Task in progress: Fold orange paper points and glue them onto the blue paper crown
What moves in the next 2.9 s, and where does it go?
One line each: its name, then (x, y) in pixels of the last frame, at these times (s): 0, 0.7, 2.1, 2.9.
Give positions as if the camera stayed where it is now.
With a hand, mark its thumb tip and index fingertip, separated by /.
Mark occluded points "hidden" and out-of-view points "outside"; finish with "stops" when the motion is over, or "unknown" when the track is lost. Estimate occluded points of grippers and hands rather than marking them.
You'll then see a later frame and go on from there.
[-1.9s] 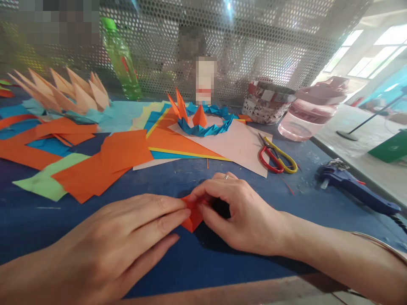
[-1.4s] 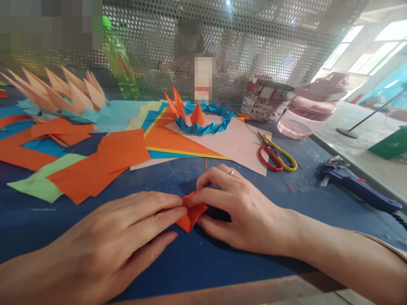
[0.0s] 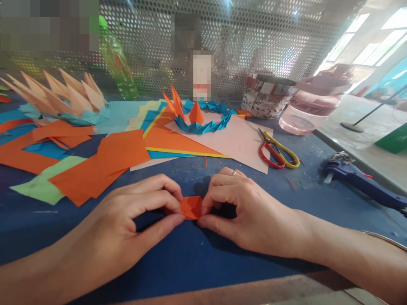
left hand: (179, 213)/(179, 218) (181, 209)/(173, 220) (182, 206)/(180, 212) (165, 223)/(189, 212)
right hand: (202, 219)/(206, 221) (208, 211)/(211, 213) (200, 213)/(203, 203) (200, 210)/(194, 205)

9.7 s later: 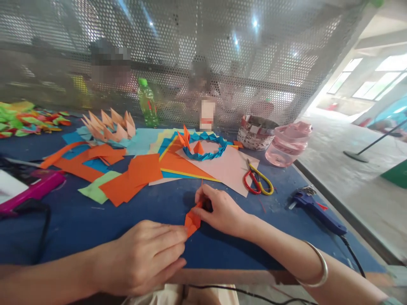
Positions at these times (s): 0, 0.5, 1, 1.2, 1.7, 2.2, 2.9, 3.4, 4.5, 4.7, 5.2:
folded orange paper point: (192, 223) (204, 207) (192, 182) (194, 182) (192, 188) (190, 185) (186, 188) (175, 177) (175, 172) stops
dark blue hot glue gun: (314, 208) (314, 208) (314, 208) (314, 208) (314, 208) (314, 208) (309, 197) (185, 178) (174, 188) stops
left hand: (180, 255)/(185, 254) (202, 209)/(193, 213) (202, 187)/(200, 193) (203, 188)/(202, 194) (194, 177)/(195, 183) (192, 178)/(192, 180) (191, 176)/(191, 186) (181, 166)/(176, 174) (180, 164)/(175, 169) (181, 165)/(175, 170) (180, 162)/(172, 167)
right hand: (196, 211)/(198, 205) (210, 193)/(210, 188) (200, 192)/(204, 205) (198, 200)/(205, 210) (196, 203)/(201, 211) (297, 207)/(287, 191) (310, 205)/(310, 194) (213, 192)/(212, 193) (204, 204)/(215, 208) stops

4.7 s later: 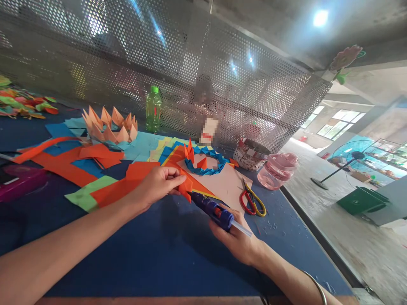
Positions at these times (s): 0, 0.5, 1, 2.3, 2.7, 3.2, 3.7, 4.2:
folded orange paper point: (185, 186) (185, 185) (184, 183) (183, 180) (184, 179) (183, 178) (175, 161) (181, 164)
blue paper crown with orange points: (205, 162) (205, 162) (205, 162) (205, 162) (205, 162) (205, 162) (203, 162) (191, 198)
dark blue hot glue gun: (214, 210) (214, 211) (214, 212) (264, 228) (302, 225) (301, 226) stops
left hand: (192, 180)/(183, 183) (192, 177)/(181, 180) (190, 174)/(182, 177) (187, 170)/(183, 173) (187, 170)/(184, 172) (189, 170)/(184, 174) (180, 154)/(176, 158) (185, 153)/(182, 160)
right hand: (212, 223)/(222, 227) (212, 223)/(222, 229) (213, 223)/(222, 229) (267, 235)/(263, 223) (295, 228)/(298, 222) (237, 189)/(232, 179) (212, 175)/(209, 174) (195, 228)/(188, 224)

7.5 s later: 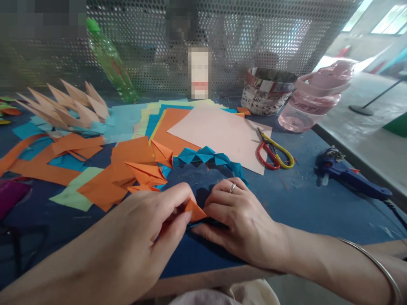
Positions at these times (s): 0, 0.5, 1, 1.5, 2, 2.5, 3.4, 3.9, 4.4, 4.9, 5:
folded orange paper point: hidden hidden (195, 221) (194, 219) (195, 222) (196, 214) (203, 195) (218, 170) (200, 201) (204, 203) (204, 203)
blue paper crown with orange points: (200, 182) (202, 182) (202, 184) (202, 184) (201, 184) (201, 183) (189, 174) (189, 173) (186, 178) (192, 176) (192, 175)
right hand: (194, 229)/(210, 226) (194, 225)/(210, 227) (195, 224)/(206, 227) (196, 226)/(203, 224) (196, 226)/(201, 224) (197, 226)/(205, 226) (199, 207)/(200, 205) (208, 185)/(204, 180) (198, 209)/(198, 203) (196, 213)/(205, 209) (196, 214)/(204, 210)

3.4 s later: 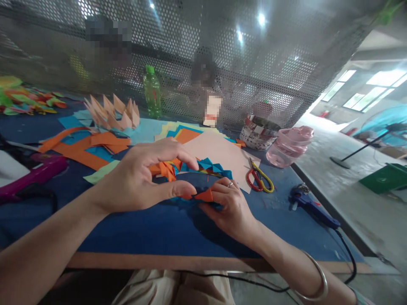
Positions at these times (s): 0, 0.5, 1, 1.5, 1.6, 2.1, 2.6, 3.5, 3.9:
folded orange paper point: (204, 196) (218, 179) (204, 195) (205, 199) (205, 199) (204, 200) (204, 197) (203, 202) (226, 179)
blue paper crown with orange points: (197, 178) (201, 175) (198, 177) (200, 178) (201, 178) (201, 178) (202, 178) (199, 186) (205, 170)
left hand: (195, 186)/(197, 171) (193, 187)/(193, 186) (193, 199)/(208, 184) (196, 199)/(203, 197) (195, 198)/(201, 198) (195, 199)/(200, 200) (194, 192)/(204, 180) (174, 161)/(180, 150) (147, 141)/(155, 131)
right hand: (200, 204)/(200, 203) (210, 188)/(207, 184) (199, 205)/(199, 201) (197, 209)/(203, 207) (196, 208)/(203, 207) (195, 209)/(199, 203) (195, 205)/(207, 211) (194, 212)/(199, 208) (207, 189)/(208, 186)

